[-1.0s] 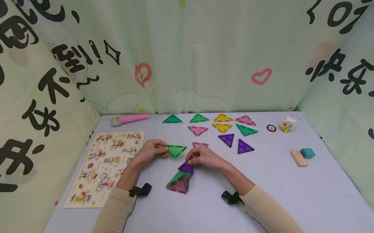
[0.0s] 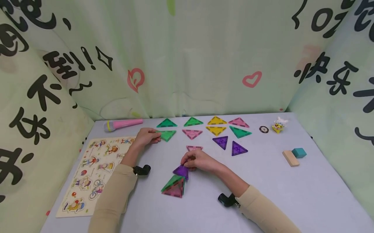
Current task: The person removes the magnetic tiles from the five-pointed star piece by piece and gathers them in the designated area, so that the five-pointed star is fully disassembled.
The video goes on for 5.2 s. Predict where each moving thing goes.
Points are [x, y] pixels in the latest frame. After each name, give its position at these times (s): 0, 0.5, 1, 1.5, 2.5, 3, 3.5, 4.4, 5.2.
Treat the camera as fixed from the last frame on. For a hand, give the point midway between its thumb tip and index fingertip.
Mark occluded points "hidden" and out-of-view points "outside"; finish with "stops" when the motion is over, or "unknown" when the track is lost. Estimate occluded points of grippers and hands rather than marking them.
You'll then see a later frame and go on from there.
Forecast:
purple triangular magnetic tile: [181, 172] [181, 172] [180, 170] [180, 169] [179, 167] [173, 160] [173, 153] [175, 151] [175, 151]
left hand: [166, 133] [165, 133] [167, 143] [181, 161] [178, 167] [174, 161] [173, 153] [173, 153] [181, 178]
right hand: [188, 163] [188, 163] [188, 163] [189, 162] [185, 164] [185, 170] [186, 173] [187, 173] [190, 181]

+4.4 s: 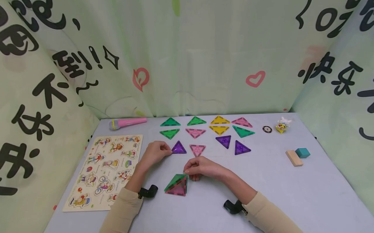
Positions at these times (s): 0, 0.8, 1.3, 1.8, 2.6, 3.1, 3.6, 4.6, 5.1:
green right-triangle magnetic tile: [175, 180] [174, 181] [172, 183] [172, 182] [171, 183] [172, 183] [173, 181] [155, 151] [156, 144]
left hand: [176, 151] [184, 175] [186, 178] [186, 178] [185, 178] [184, 177] [183, 174] [163, 148] [166, 143]
right hand: [190, 171] [193, 179] [191, 179] [191, 178] [189, 177] [191, 176] stops

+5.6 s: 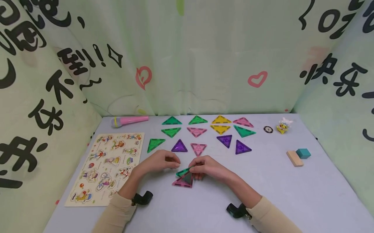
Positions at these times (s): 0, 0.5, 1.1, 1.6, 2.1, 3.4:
left hand: [184, 163] [190, 171] [190, 174] [190, 174] [180, 167] unknown

